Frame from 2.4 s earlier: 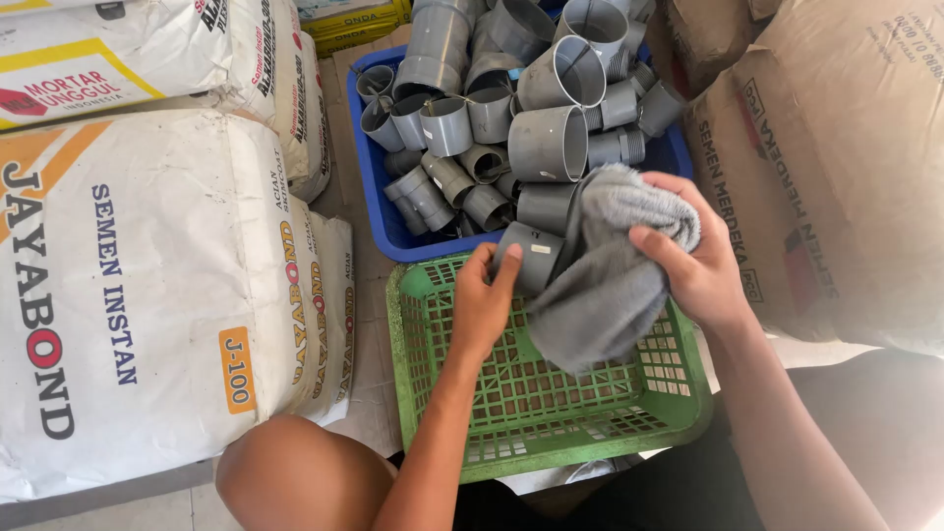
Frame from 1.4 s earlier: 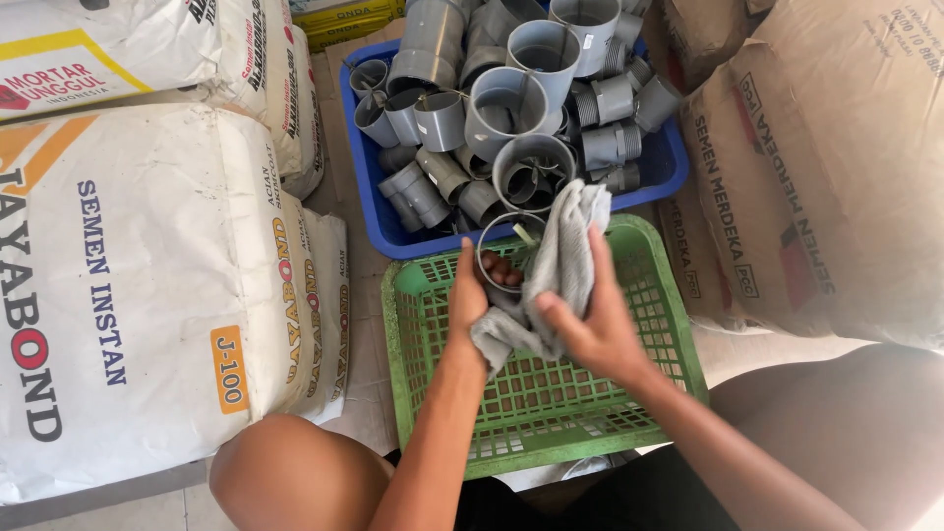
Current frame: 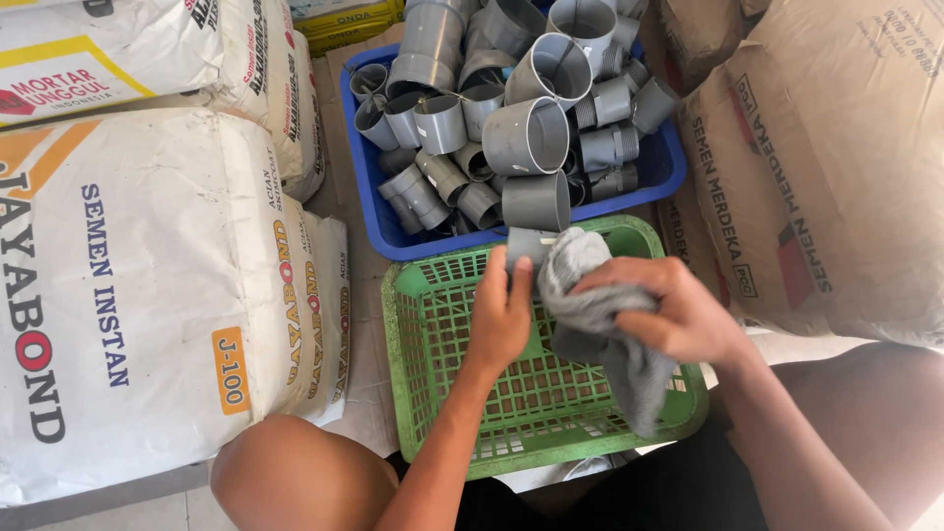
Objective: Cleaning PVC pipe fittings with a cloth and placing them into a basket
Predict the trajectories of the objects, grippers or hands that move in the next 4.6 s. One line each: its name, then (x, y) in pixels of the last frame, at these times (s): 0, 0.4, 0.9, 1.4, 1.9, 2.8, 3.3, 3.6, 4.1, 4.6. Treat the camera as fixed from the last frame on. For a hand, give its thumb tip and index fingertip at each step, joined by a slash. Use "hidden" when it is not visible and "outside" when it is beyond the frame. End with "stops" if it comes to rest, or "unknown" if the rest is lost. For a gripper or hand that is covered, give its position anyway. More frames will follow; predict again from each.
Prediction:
grey cloth: (605, 317) (594, 333) (641, 261) (617, 286) (599, 297) (592, 316) (585, 305) (592, 292) (619, 298) (640, 331)
tied bunch of grey PVC couplings: (533, 199) (533, 206) (543, 218) (564, 247) (540, 244) (548, 255) (539, 254) (523, 253) (543, 265) (569, 279)
left hand: (524, 261)/(539, 261) (476, 240)/(495, 260) (534, 297)/(538, 294) (561, 341)/(555, 344) (518, 252)/(525, 263) (528, 262)/(540, 262) (500, 254)/(519, 270) (478, 239)/(516, 267) (489, 250)/(524, 289) (523, 274)/(528, 306)
right hand: (622, 322)/(572, 296) (595, 279)/(580, 247) (678, 212)/(676, 189) (577, 273)/(584, 255) (592, 284)/(580, 226) (567, 280)/(557, 255) (565, 314)/(552, 274) (585, 289)/(578, 253) (606, 271)/(603, 216) (612, 309)/(612, 303)

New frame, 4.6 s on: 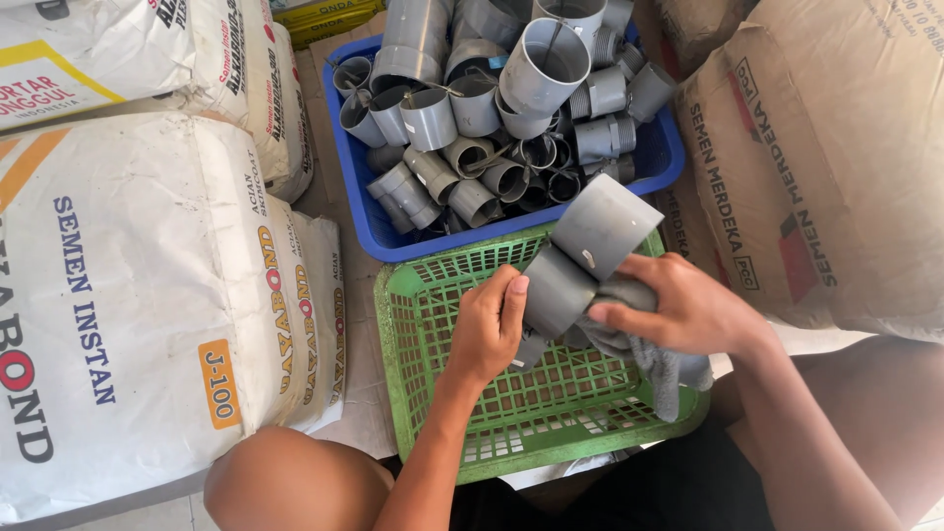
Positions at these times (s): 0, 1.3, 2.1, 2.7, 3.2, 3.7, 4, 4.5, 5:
grey cloth: (637, 332) (614, 318) (605, 315) (586, 301) (572, 330) (601, 304) (579, 283) (593, 301) (552, 255)
tied bunch of grey PVC couplings: (563, 280) (566, 262) (562, 262) (524, 257) (531, 268) (531, 272) (519, 277) (522, 287) (514, 280)
left hand: (516, 277)/(522, 308) (581, 326)/(560, 316) (578, 309)/(521, 253) (504, 267)/(486, 231) (514, 272)/(502, 240) (516, 259)/(522, 273) (494, 258)/(515, 262) (494, 260)/(510, 239) (531, 284)/(553, 278)
right hand: (608, 310)/(609, 303) (606, 274)/(603, 253) (589, 277)/(596, 257) (610, 266)/(579, 230) (558, 325)/(550, 301) (618, 242)/(591, 259) (569, 286)/(571, 251) (595, 296)/(584, 280) (536, 313)/(544, 251)

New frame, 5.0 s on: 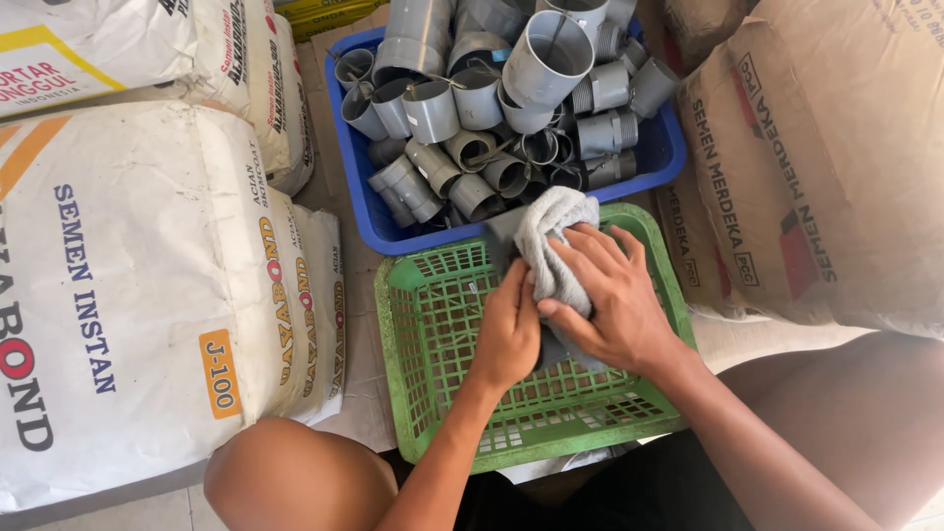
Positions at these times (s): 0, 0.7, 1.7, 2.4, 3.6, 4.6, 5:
grey cloth: (555, 248) (580, 299) (589, 275) (612, 251) (647, 262) (585, 357) (601, 340)
tied bunch of grey PVC couplings: (516, 273) (521, 308) (525, 322) (528, 310) (512, 300) (537, 311) (542, 310)
left hand: (533, 278)/(555, 271) (484, 267)/(508, 266) (516, 269)/(545, 283) (508, 257)/(532, 266) (448, 244)/(472, 245) (508, 258)/(529, 276) (532, 276)/(543, 277)
right hand: (538, 306)/(546, 244) (599, 295)/(592, 266) (601, 274)/(580, 256) (616, 245)/(610, 212) (705, 197)/(688, 234) (544, 324)/(533, 314) (566, 287)/(559, 292)

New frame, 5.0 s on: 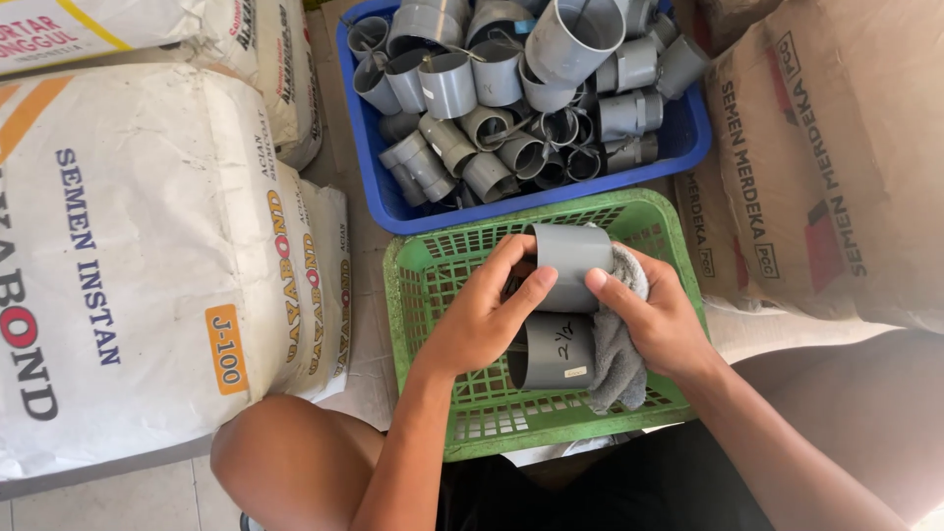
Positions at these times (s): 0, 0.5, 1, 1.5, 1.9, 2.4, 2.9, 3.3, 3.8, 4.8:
grey cloth: (619, 332) (695, 258) (573, 250) (589, 270) (554, 260) (624, 258) (639, 267) (615, 288) (654, 269) (604, 321)
tied bunch of grey PVC couplings: (561, 299) (563, 286) (551, 333) (556, 324) (542, 312) (559, 291) (532, 276) (534, 318) (529, 289) (558, 275)
left hand: (554, 264)/(564, 265) (552, 270)/(557, 283) (537, 272)/(566, 244) (554, 287)/(579, 259) (515, 256)/(534, 234) (552, 267)/(577, 242) (482, 246)/(500, 221) (508, 269)/(530, 253) (479, 239)/(501, 218) (539, 260)/(530, 230)
right hand: (585, 277)/(576, 282) (792, 244)/(736, 188) (567, 309)/(547, 276) (576, 298)/(562, 231) (570, 315)/(556, 292) (626, 264)/(620, 252) (667, 260)/(656, 251) (633, 267)/(610, 296) (665, 233)/(659, 235) (595, 261)/(585, 270)

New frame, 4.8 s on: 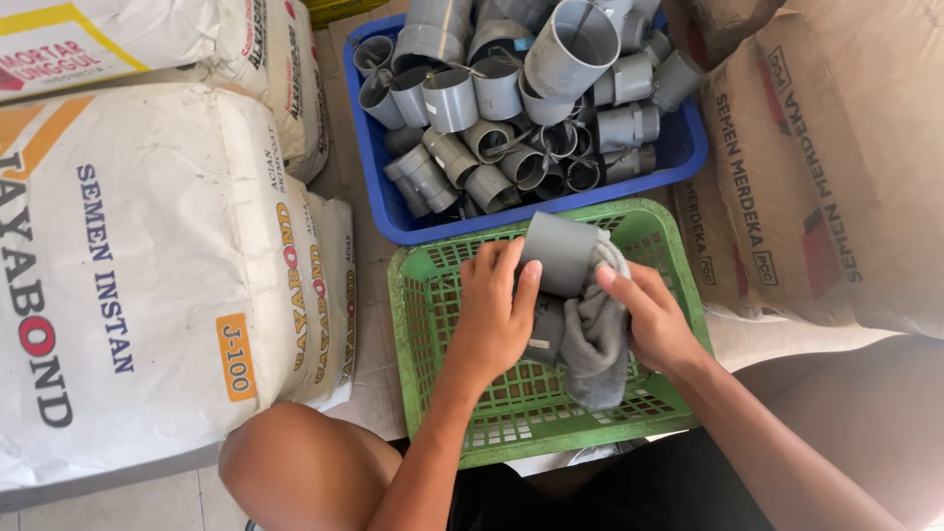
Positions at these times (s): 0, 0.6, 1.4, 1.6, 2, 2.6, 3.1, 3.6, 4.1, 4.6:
grey cloth: (597, 327) (582, 308) (569, 282) (584, 320) (596, 337) (604, 286) (566, 327) (666, 263) (594, 259) (679, 243)
tied bunch of grey PVC couplings: (552, 283) (536, 261) (520, 257) (546, 267) (552, 280) (526, 279) (542, 266) (536, 282) (536, 287) (543, 299)
left hand: (532, 269)/(523, 240) (553, 279)/(500, 226) (538, 278)/(488, 234) (565, 295)/(521, 240) (570, 305)/(534, 252) (525, 257)/(486, 221) (563, 287)/(519, 240) (532, 256)/(502, 219) (506, 254)/(499, 220) (515, 259)/(505, 225)
right hand: (587, 269)/(577, 278) (575, 290)/(583, 264) (559, 323)/(545, 271) (574, 311)/(562, 305) (590, 323)/(557, 298) (622, 288)/(615, 233) (555, 341)/(548, 325) (591, 304)/(579, 306) (590, 286)/(588, 275) (677, 252)/(670, 267)

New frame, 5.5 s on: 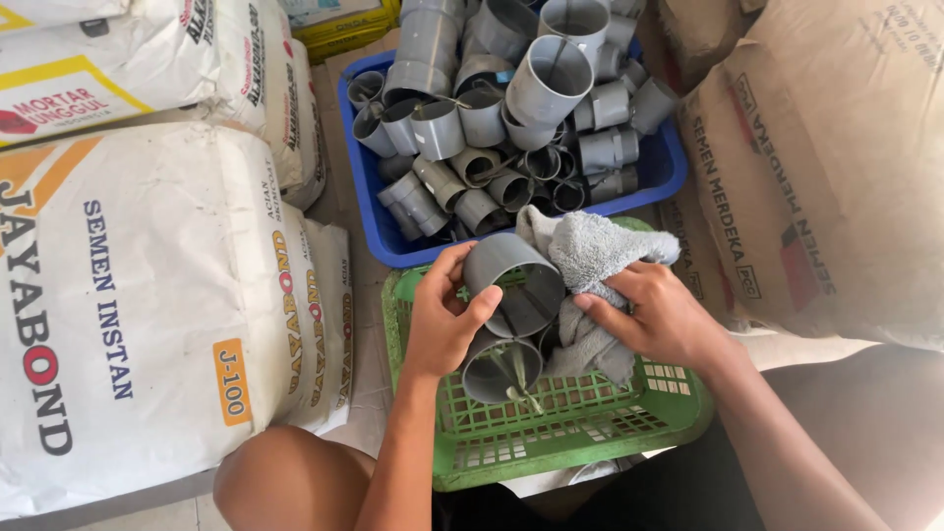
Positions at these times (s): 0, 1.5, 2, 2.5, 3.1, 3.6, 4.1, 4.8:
grey cloth: (597, 280) (636, 252) (596, 290) (594, 303) (666, 237) (561, 251) (633, 219) (562, 239)
tied bunch of grey PVC couplings: (516, 313) (571, 280) (544, 275) (547, 292) (496, 290) (510, 305) (494, 301) (499, 308)
left hand: (497, 288)/(486, 248) (547, 298)/(535, 289) (523, 280)/(521, 284) (522, 272)/(519, 292) (462, 254)/(481, 256) (473, 262)/(486, 290) (426, 251)/(447, 243) (449, 257)/(465, 253)
right hand: (584, 303)/(620, 314) (587, 258)/(595, 263) (566, 326)/(551, 280) (559, 335)/(542, 306) (733, 236)/(735, 212) (588, 289)/(565, 270) (627, 263)/(604, 238) (577, 291)/(565, 275)

